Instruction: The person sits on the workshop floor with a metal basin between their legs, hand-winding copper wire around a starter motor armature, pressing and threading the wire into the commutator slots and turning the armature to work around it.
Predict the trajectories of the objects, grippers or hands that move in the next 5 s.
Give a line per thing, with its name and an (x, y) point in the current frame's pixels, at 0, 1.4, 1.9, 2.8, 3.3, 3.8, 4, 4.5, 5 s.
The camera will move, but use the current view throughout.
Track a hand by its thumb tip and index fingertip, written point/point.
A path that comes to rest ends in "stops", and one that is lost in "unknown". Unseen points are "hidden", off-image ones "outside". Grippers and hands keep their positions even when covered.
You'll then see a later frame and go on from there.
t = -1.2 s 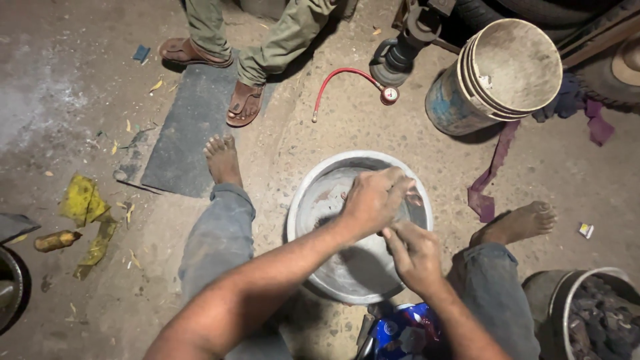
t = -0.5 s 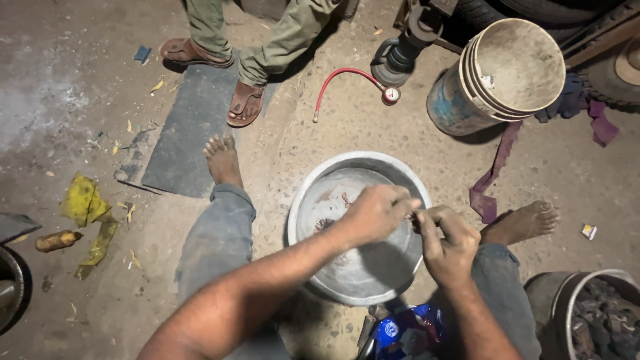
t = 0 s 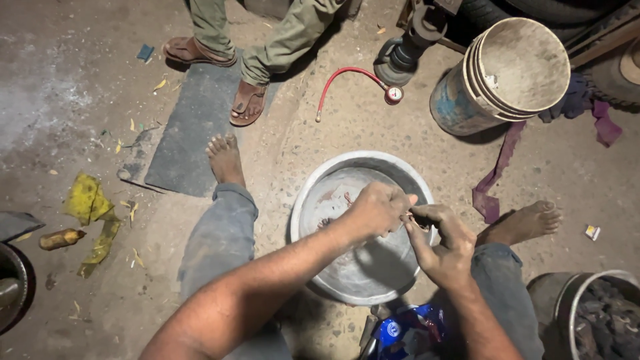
round copper-wound armature: (327, 225) (327, 225) (333, 239) (449, 218) (450, 203) (461, 204) (472, 208) (467, 203) (446, 194)
small twisted copper wire bundle: (416, 220) (364, 230) (364, 230) hidden hidden hidden hidden hidden hidden

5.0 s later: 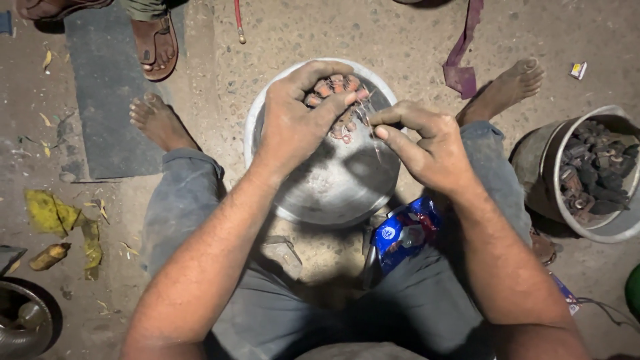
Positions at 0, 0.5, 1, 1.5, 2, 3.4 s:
round copper-wound armature: (336, 105) (340, 117) (326, 115) (335, 125) (329, 123) (320, 114)
left hand: (350, 96)/(350, 75) (357, 115)/(357, 98) (341, 111)/(334, 90) (350, 120)/(347, 102) (339, 111)/(334, 101) (331, 97)/(328, 87)
right hand: (377, 129)/(372, 118) (394, 103)/(392, 98) (385, 119)/(379, 110) (393, 100)/(393, 98) (357, 132)/(361, 118) (363, 132)/(360, 113)

